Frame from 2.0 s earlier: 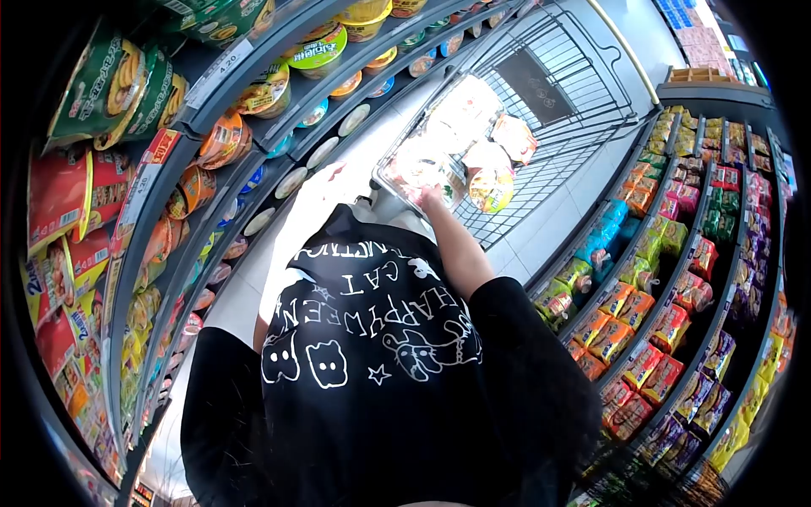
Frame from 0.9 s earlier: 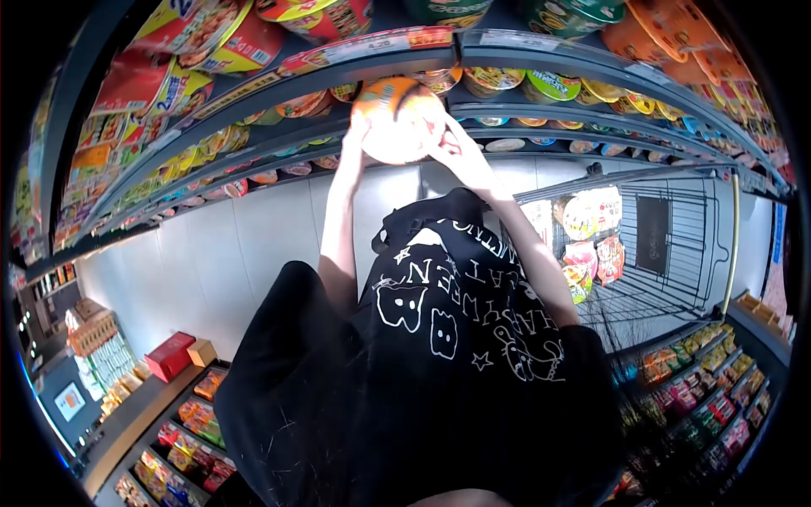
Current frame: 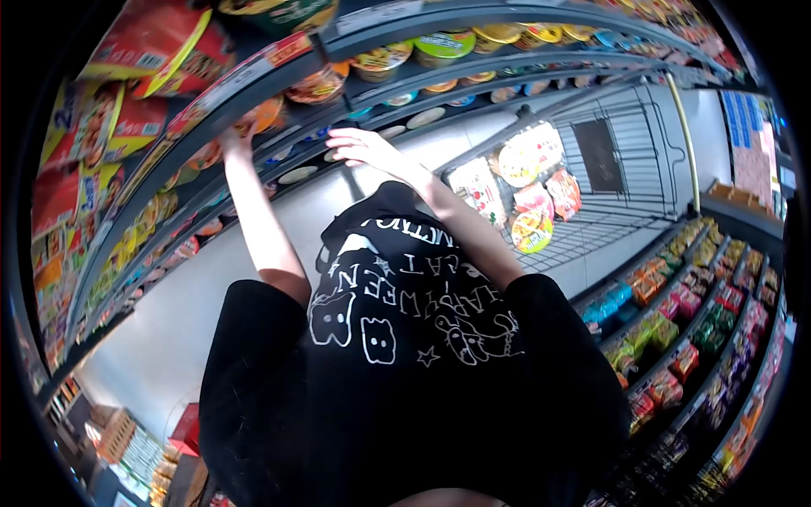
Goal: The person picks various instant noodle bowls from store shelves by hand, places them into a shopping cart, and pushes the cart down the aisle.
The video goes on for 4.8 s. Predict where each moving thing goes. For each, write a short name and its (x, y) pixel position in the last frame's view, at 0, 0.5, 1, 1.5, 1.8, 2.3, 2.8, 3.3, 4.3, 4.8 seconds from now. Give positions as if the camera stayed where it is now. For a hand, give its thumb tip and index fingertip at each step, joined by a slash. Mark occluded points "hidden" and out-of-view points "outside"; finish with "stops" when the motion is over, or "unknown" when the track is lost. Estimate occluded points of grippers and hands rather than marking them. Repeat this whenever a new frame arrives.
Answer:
yellow-green noodle bowl: (521, 161) (521, 161) (505, 159) (536, 159) (462, 73) (384, 62) (397, 51) stops
lime-green noodle bowl: (531, 231) (531, 231) (531, 231) (531, 231) (531, 231) (531, 231) (531, 231) (534, 229) (548, 140) (481, 35)
left hand: (222, 111)/(229, 106) (352, 174)/(344, 166) (404, 218)/(394, 201) (430, 187)/(423, 162) (444, 139)/(415, 84) (380, 91)/(361, 59) (401, 144)/(398, 119) (464, 227)/(470, 211) (514, 145)/(504, 132) (432, 30)/(419, 30)
right hand: (341, 153)/(332, 136) (520, 186)/(517, 186) (510, 175)/(532, 184) (544, 186)/(540, 184) (485, 110)/(482, 102) (406, 31)/(403, 35) (495, 135)/(483, 125) (540, 231)/(555, 226) (539, 202)/(541, 191) (506, 268)/(508, 264)

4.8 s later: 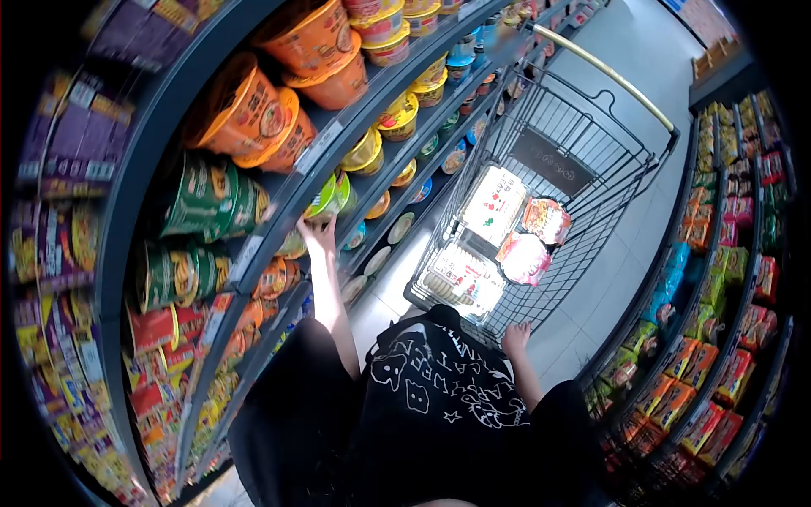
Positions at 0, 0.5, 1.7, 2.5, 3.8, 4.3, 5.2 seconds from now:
metal shopping cart: (526, 209) (531, 205) (594, 146) (604, 115) (607, 75) stops
lime-green noodle bowl: (322, 198) (318, 204) (340, 192) (340, 192) hidden hidden hidden
blue noodle cup: hidden hidden (462, 62) (462, 62) (472, 66) (566, 85) (559, 131)
left hand: (299, 213)/(302, 208) (291, 216)/(300, 214) (514, 217)/(503, 216) (537, 159)/(526, 151) (474, 70)/(461, 75) (559, 85)/(550, 78) (527, 36)/(521, 23)
right hand: (508, 334)/(511, 329) (516, 327)/(519, 329) (580, 258)/(582, 256) (591, 212)/(586, 207) (567, 111)/(558, 103) (573, 98)/(558, 59) (549, 144)/(562, 125)

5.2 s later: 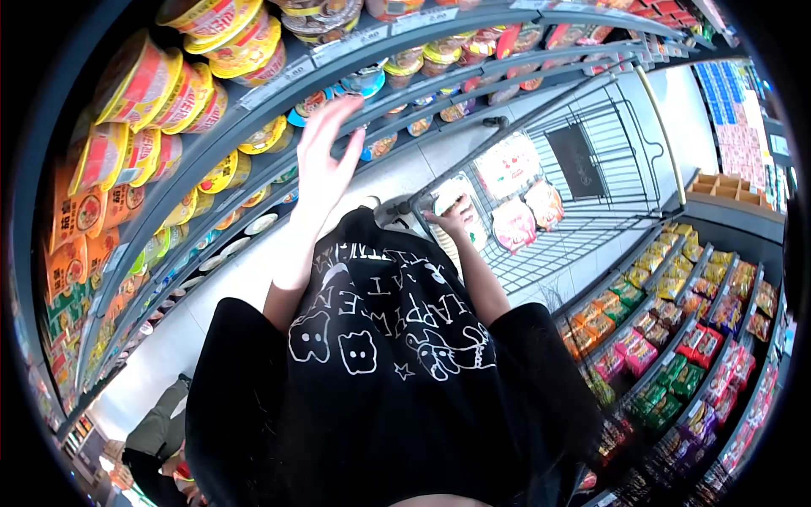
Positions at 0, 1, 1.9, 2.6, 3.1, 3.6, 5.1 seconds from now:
blue noodle cup: (452, 203) (457, 209) (469, 209) stops
dark brown noodle cup: hidden outside (480, 248) (460, 245) hidden hidden (464, 242)
blue noodle cup: (362, 81) (362, 81) (362, 81) (371, 78) (364, 108) (471, 256) (523, 234)
left hand: (360, 131)/(359, 102) outside (422, 198)/(438, 158) (388, 81)/(349, 58) (363, 104)/(325, 84) (454, 265)/(499, 220) (417, 219)/(426, 206)
right hand: (423, 216)/(468, 195) (449, 208)/(485, 211) (482, 250)/(490, 252) (470, 239)/(491, 248) (476, 240)/(505, 222) (455, 281)/(498, 225) (456, 219)/(495, 201)

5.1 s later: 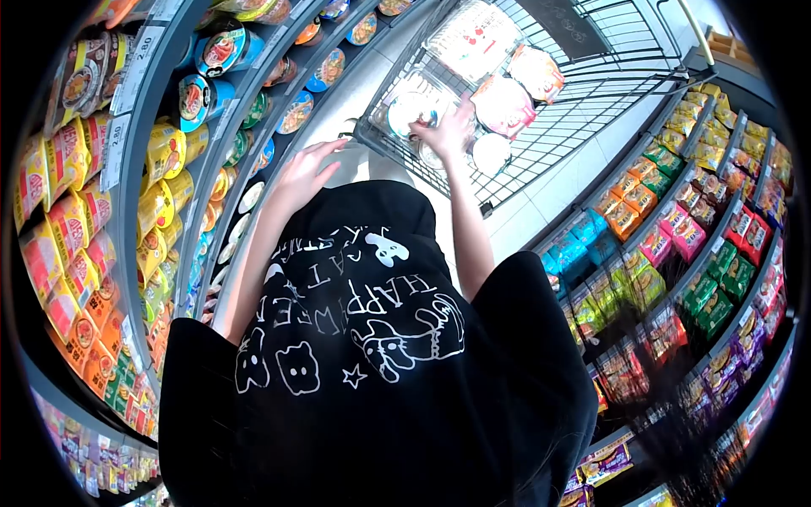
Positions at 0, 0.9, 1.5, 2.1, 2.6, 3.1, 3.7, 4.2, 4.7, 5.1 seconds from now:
blue noodle cup: (409, 115) (490, 147) (494, 148) (492, 145) (486, 142) (485, 145) (474, 157) stops
dark brown noodle cup: (431, 152) (441, 143) (439, 148) (432, 149) (453, 132) stops
dark brown noodle cup: (76, 82) (76, 82) (76, 82) (76, 82) (76, 82) (76, 82) (76, 82) (71, 79) (56, 160) (452, 98)
left hand: (339, 163)/(346, 142) (433, 170)/(445, 129) (429, 152)/(424, 131) (415, 146)/(415, 140) (438, 136)/(439, 127) (402, 124)/(400, 107) (186, 168)/(177, 151) (224, 167)/(221, 147) (229, 162)/(229, 144) (249, 156)/(250, 139)
right hand: (410, 129)/(454, 91) (460, 182)/(497, 159) (448, 177)/(483, 160) (441, 172)/(477, 157) (452, 167)/(490, 152) (450, 152)/(484, 137) (219, 75)/(217, 9) unknown

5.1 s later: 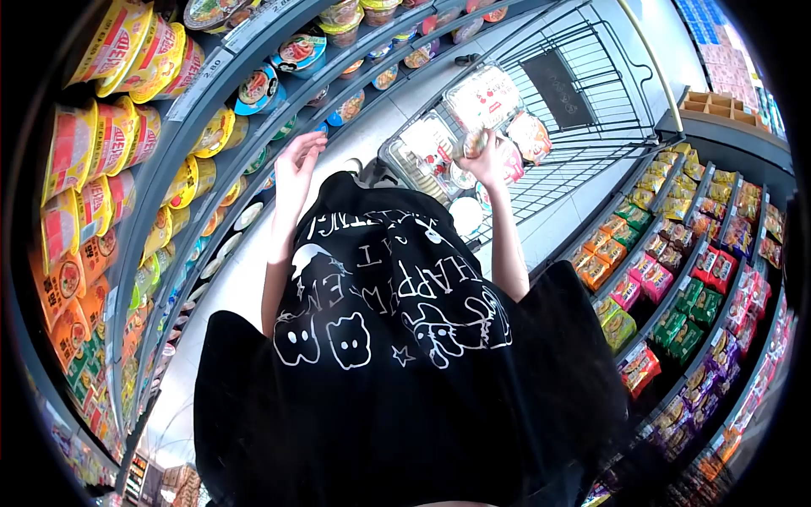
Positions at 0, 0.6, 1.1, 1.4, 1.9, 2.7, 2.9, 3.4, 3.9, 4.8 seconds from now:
dark brown noodle cup: (478, 144) (471, 165) stops
yellow and red noodle cup: (114, 44) (114, 44) (104, 37) (103, 37) (396, 148) (409, 167) (416, 164) (481, 176) (468, 219) (471, 219)
yellow and red noodle cup: (70, 150) (70, 150) (70, 150) (70, 150) (70, 150) (56, 149) (62, 141) (69, 132) (383, 150) (529, 177)
left hand: (316, 148)/(321, 134) (333, 132)/(339, 117) unknown
right hand: (460, 157)/(486, 127) (450, 173)/(481, 152) (449, 172)/(483, 152) (453, 169)/(492, 157) (447, 170)/(420, 141) (418, 185)/(416, 160) (426, 183)/(424, 159) (493, 189)/(481, 185) (478, 219)/(483, 223) (520, 175)/(538, 185)

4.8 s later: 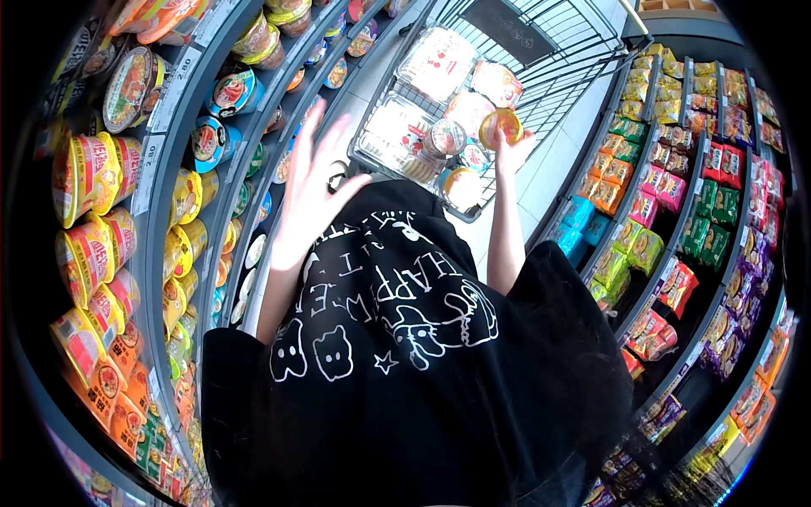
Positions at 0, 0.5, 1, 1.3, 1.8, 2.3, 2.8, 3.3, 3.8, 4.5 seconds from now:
yellow and red noodle cup: (502, 129) (481, 145) (477, 147) (481, 149) (502, 147) stops
small orange noodle cup: (138, 5) (138, 5) (138, 5) outside outside (383, 181) (433, 141) (416, 162) (425, 162) (428, 166)
left hand: (367, 179)/(348, 117) (304, 173)/(280, 130) (186, 132)/(151, 107) unknown
right hand: (495, 129)/(517, 132) (478, 138)/(480, 142) (487, 142)/(493, 156) (491, 144)/(501, 163) (494, 160)/(511, 172) (424, 162)/(395, 138) (421, 154)/(434, 121) (402, 164)/(395, 162) (394, 172)/(390, 165) (400, 161)/(393, 144)

